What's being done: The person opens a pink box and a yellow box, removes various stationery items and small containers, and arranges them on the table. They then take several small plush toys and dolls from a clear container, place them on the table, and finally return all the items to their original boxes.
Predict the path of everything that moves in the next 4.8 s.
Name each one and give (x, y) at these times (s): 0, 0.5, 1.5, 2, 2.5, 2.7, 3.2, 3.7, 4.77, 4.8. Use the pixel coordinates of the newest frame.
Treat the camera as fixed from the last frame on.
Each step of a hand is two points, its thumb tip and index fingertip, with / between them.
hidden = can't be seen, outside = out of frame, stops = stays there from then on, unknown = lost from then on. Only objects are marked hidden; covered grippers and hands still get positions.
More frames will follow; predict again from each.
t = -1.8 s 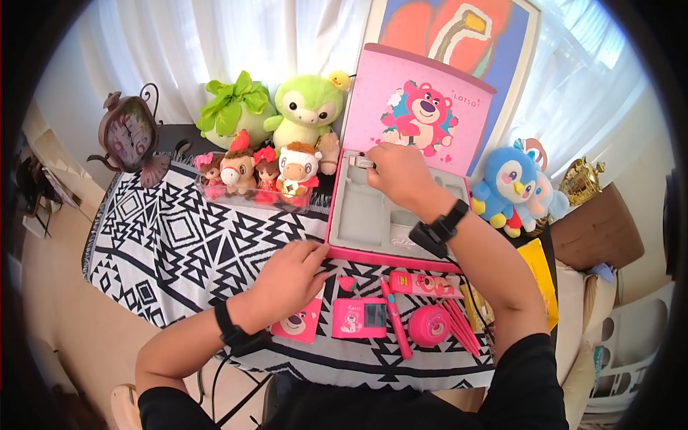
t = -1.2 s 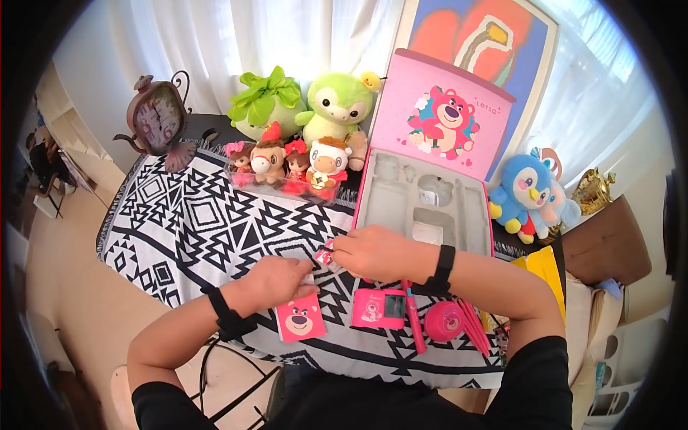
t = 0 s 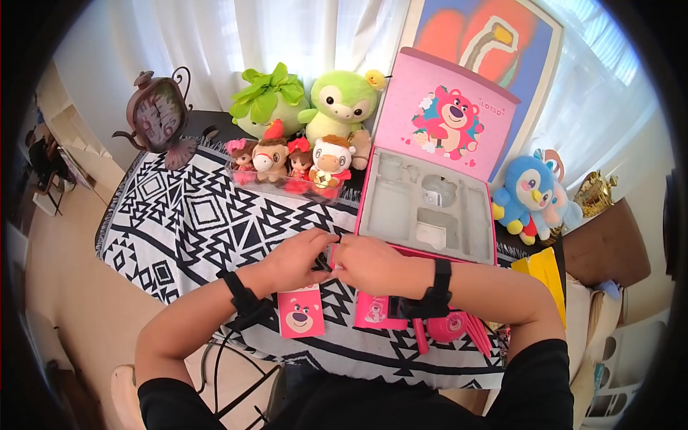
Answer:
left hand: (325, 276)/(334, 245) (319, 279)/(318, 264) (327, 268)/(324, 261) (324, 268)/(323, 261) (324, 268)/(323, 262) (323, 269)/(325, 262) (322, 271)/(322, 264) (322, 271)/(320, 266) (305, 246)/(299, 246) (303, 246)/(297, 246)
right hand: (336, 274)/(343, 263) (345, 274)/(335, 254) (366, 274)/(363, 270) (343, 267)/(343, 261) (338, 268)/(341, 261) (338, 267)/(341, 263) (337, 267)/(335, 262) (338, 272)/(338, 268) stops

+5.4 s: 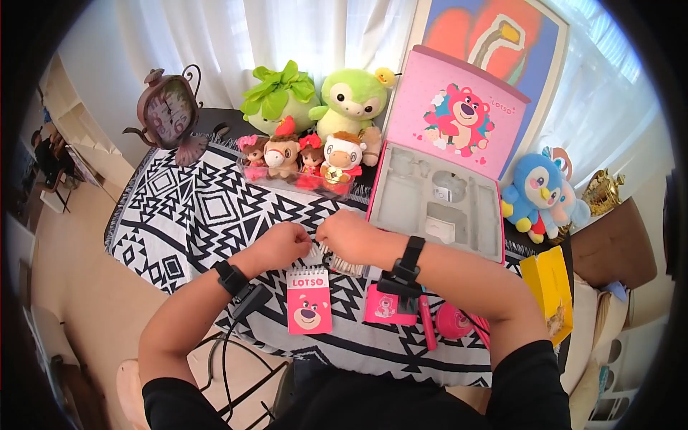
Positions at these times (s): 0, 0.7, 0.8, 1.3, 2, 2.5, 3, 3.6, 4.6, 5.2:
small doll in red dress: (310, 163) (310, 163) (310, 163) (310, 163) (310, 163) (310, 163) (310, 163) (310, 163) (314, 161) (311, 179)
left hand: (309, 247)/(305, 248) (333, 264)/(335, 258) (335, 263)/(335, 258) (317, 249)/(314, 245) (311, 242)/(299, 245) (300, 243)/(295, 245) (300, 245)/(296, 246) (332, 270)/(331, 263) (312, 160)/(307, 145) (316, 159)/(311, 146)
right hand: (328, 241)/(323, 239) (358, 265)/(356, 262) (357, 264)/(355, 261) (356, 260)/(355, 257) (347, 263)/(352, 258) (329, 255)/(324, 250) (350, 263)/(354, 256) (378, 275)/(381, 265) (347, 167)/(350, 136) (337, 171)/(345, 138)

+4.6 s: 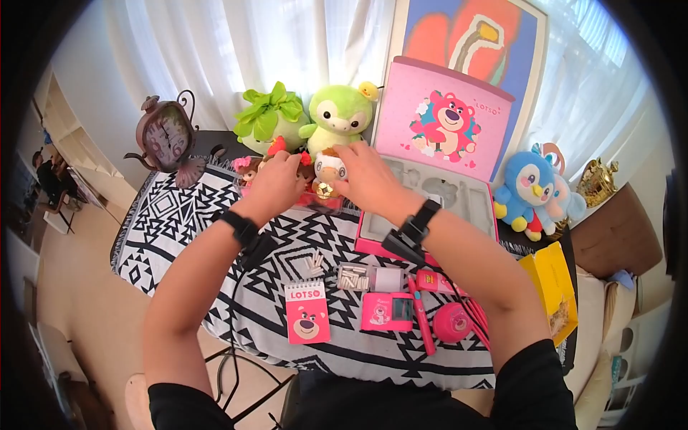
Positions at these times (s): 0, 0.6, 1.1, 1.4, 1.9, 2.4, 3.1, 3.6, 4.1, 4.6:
white plush with red pouch: (330, 177) (328, 178) (341, 169) (354, 144) (270, 264) (289, 250) stops
small doll in red dress: (305, 178) (305, 194) (312, 183) (315, 163) (230, 270) (247, 255) stops
brown horse plush with red hat: (272, 156) (272, 156) (272, 156) (272, 156) (272, 156) (272, 156) (272, 164) (279, 153) (290, 156) (237, 224)
small doll in pink dress: (246, 172) (246, 172) (246, 172) (246, 172) (246, 172) (246, 172) hidden hidden hidden (217, 254)
left hand: (302, 178)/(297, 163) (308, 175)/(302, 164) (314, 172)/(305, 158) (315, 155)/(302, 141) (242, 254)/(232, 248) (264, 235)/(250, 216) (268, 178)/(266, 163) (272, 176)/(270, 165) (280, 160)/(273, 148) (223, 239)/(215, 227)
right hand: (335, 183)/(337, 152) (328, 187)/(334, 154) (338, 178)/(349, 143) (347, 156)/(365, 118) (269, 275)/(264, 236) (292, 252)/(303, 225) (273, 185)/(291, 160) (277, 179)/(295, 143) (292, 170)/(313, 124) (240, 225)/(236, 202)

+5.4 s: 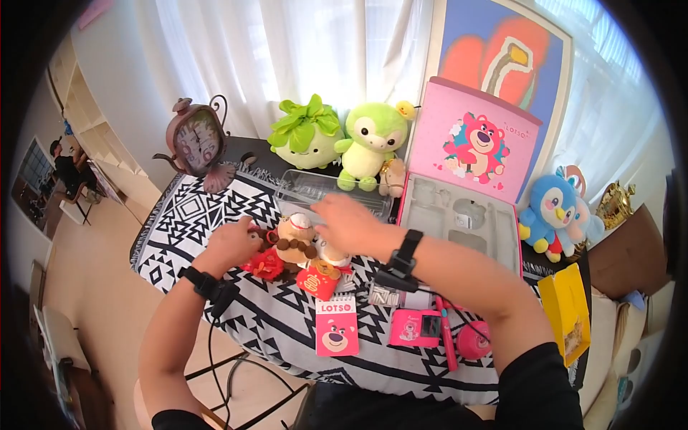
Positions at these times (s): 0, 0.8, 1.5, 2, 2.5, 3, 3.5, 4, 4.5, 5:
round pink desk vacuum: (475, 340) (475, 340) (475, 340) (475, 340) (475, 340) (475, 340) (475, 340) (475, 340) (473, 340) (488, 228)
pink boxy pencil sharpener: (416, 328) (416, 328) (416, 328) (416, 328) (419, 334) (427, 334) (430, 336) (434, 335) stops
left hand: (256, 237)/(248, 225) (358, 204)/(348, 190) (343, 214)/(347, 211) (398, 319)/(408, 290) (406, 355)/(431, 317) (414, 357)/(433, 332) (418, 355)/(435, 337) (425, 353)/(437, 338) (428, 354)/(440, 336) (468, 286)/(475, 256)
right hand: (319, 230)/(319, 212) (394, 185)/(392, 169) (386, 202)/(390, 195) (473, 287)/(469, 273) (470, 364)/(479, 326) (493, 369)/(500, 359) (507, 365)/(509, 354) (484, 368)/(492, 351) (467, 361)/(479, 332) (484, 246)/(500, 220)

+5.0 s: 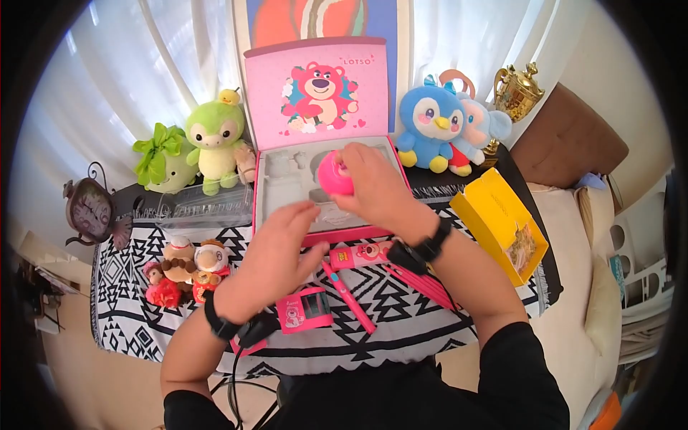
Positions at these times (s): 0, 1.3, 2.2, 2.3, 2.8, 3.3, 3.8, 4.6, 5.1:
small clear box of white eraser refills: (270, 279) (270, 279) (270, 279) (270, 279) (270, 279) (270, 279) (270, 279) (286, 285) (286, 285)
white plush with red pouch: (210, 269) (210, 269) (210, 269) (210, 269) (210, 269) (210, 269) (210, 269) (213, 257) (200, 242)
pink boxy pencil sharpener: (304, 310) (312, 288) (336, 203) stops
pink electric eraser pen: (348, 298) (348, 298) (348, 298) (341, 288) (384, 193) (365, 180) stops
pink Lotso spiral notepad: (247, 342) (247, 342) (247, 342) (247, 342) (247, 342) (247, 342) (243, 326) stops
left hand: (322, 248)/(317, 213) (303, 316)/(298, 263) (313, 238)/(319, 216) (312, 249)/(321, 224) (311, 254)/(321, 223) (303, 250)/(316, 227) (246, 326)/(236, 307) (225, 289)/(215, 266) (193, 265)/(185, 238)
right hand: (337, 195)/(341, 161) (337, 305)/(316, 272) (350, 285)/(360, 265) (347, 318)/(350, 293) (392, 214)/(395, 199) (370, 190)/(373, 188) (307, 296)/(292, 272) (308, 295)/(289, 270) (307, 289)/(291, 271)

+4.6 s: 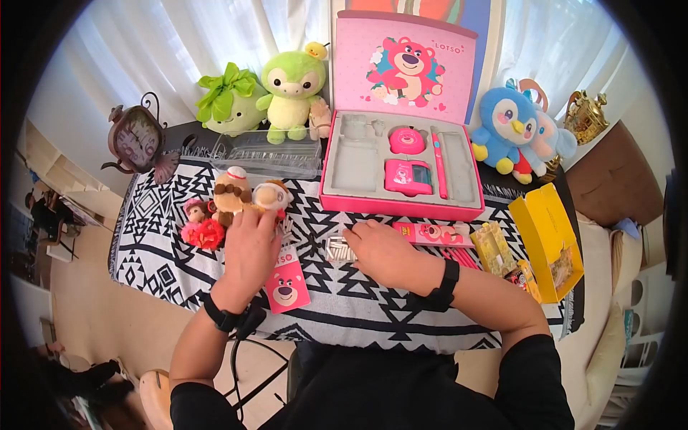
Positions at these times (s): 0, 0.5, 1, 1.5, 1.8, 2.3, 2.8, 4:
small clear box of white eraser refills: (341, 248) (341, 248) (346, 252) (343, 252) (344, 252) (345, 252) (356, 254) (341, 257)
white plush with red pouch: (269, 204) (256, 188) (249, 201) (251, 206) stops
pink Lotso spiral notepad: (285, 282) (285, 282) (285, 282) (295, 292) (290, 289) stops
left hand: (276, 239)/(273, 212) (245, 208)/(244, 178) (258, 235)/(251, 206) (281, 256)/(276, 243) (275, 238)/(273, 239) (275, 238)/(275, 230) (347, 260)/(346, 252) (284, 241)/(285, 235)
right hand: (360, 263)/(348, 233) (363, 256)/(350, 234) (364, 269)/(352, 234) (360, 258)/(353, 244) (306, 243)/(308, 238) (328, 227)/(329, 223) (359, 261)/(362, 253) (295, 230)/(293, 226)

